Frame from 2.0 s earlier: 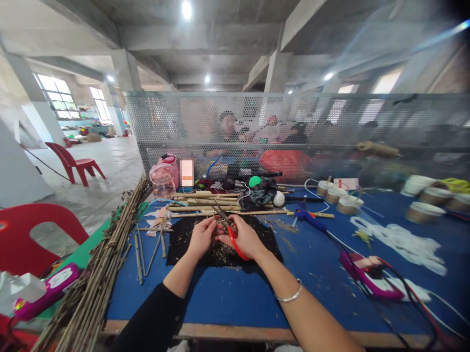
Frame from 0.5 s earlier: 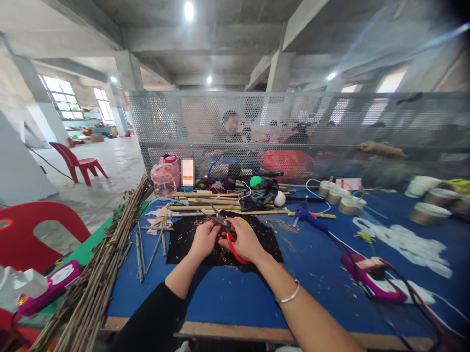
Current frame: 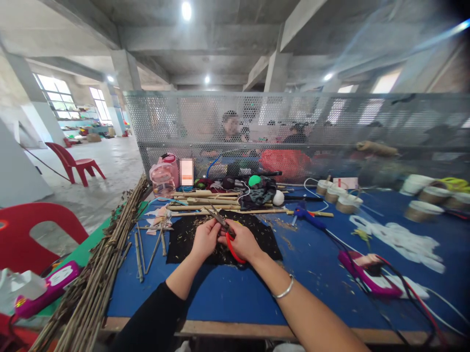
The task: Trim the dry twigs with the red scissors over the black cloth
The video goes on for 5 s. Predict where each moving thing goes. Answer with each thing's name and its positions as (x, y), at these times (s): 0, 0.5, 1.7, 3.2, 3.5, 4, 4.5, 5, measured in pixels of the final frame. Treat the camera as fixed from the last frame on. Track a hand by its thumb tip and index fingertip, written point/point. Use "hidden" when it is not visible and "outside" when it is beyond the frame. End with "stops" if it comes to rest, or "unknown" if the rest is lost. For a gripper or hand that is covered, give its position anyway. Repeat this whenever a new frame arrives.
left hand: (221, 224)/(227, 224) (225, 225)/(229, 227) (220, 227)/(221, 225) (220, 228)/(223, 229) (224, 231)/(227, 232) (219, 229)/(223, 231) stops
right hand: (220, 238)/(221, 223) (221, 239)/(223, 220) (218, 243)/(223, 221) (221, 243)/(221, 231) (221, 244)/(224, 228) (220, 244)/(224, 227) (221, 245)/(222, 233) (220, 245)/(224, 228)

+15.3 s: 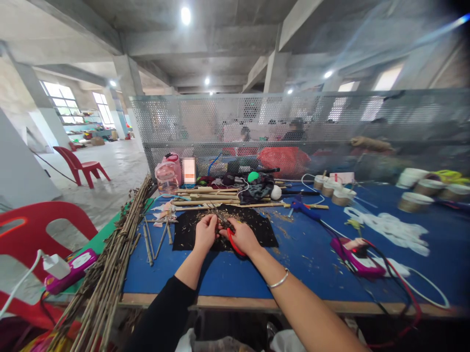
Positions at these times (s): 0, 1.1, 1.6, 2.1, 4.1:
red-handled scissors: (228, 230) (228, 231) (229, 231) (231, 230) (239, 221)
left hand: (217, 216)/(219, 218) (219, 217)/(221, 221) (217, 218)/(219, 224) (216, 217)/(217, 223) (152, 203)/(158, 202)
right hand: (223, 230)/(225, 225) (220, 236)/(225, 219) (222, 234)/(225, 225) (225, 232)/(228, 225) (235, 224)/(237, 217)

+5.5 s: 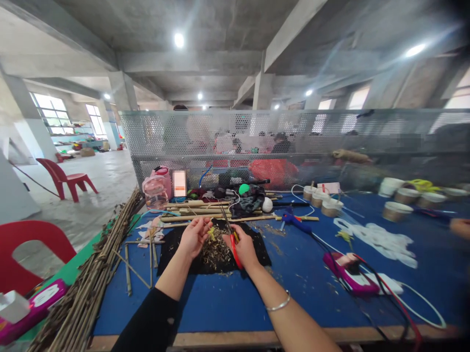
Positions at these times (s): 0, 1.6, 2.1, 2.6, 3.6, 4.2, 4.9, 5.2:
red-handled scissors: (233, 236) (240, 230) (231, 227) (229, 227) (226, 233) stops
thin dry twig: (195, 215) hidden hidden (217, 234) (218, 230) stops

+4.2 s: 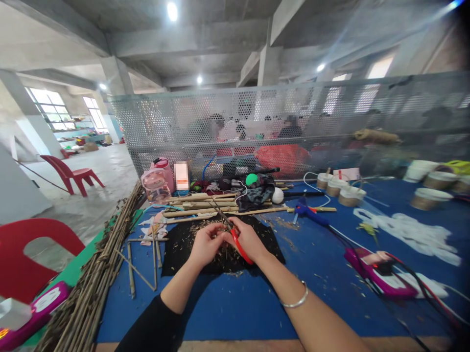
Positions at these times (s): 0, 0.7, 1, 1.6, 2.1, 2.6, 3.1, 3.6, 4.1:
left hand: (226, 235)/(226, 229) (225, 234)/(228, 227) (223, 232)/(226, 226) (223, 231)/(226, 224) stops

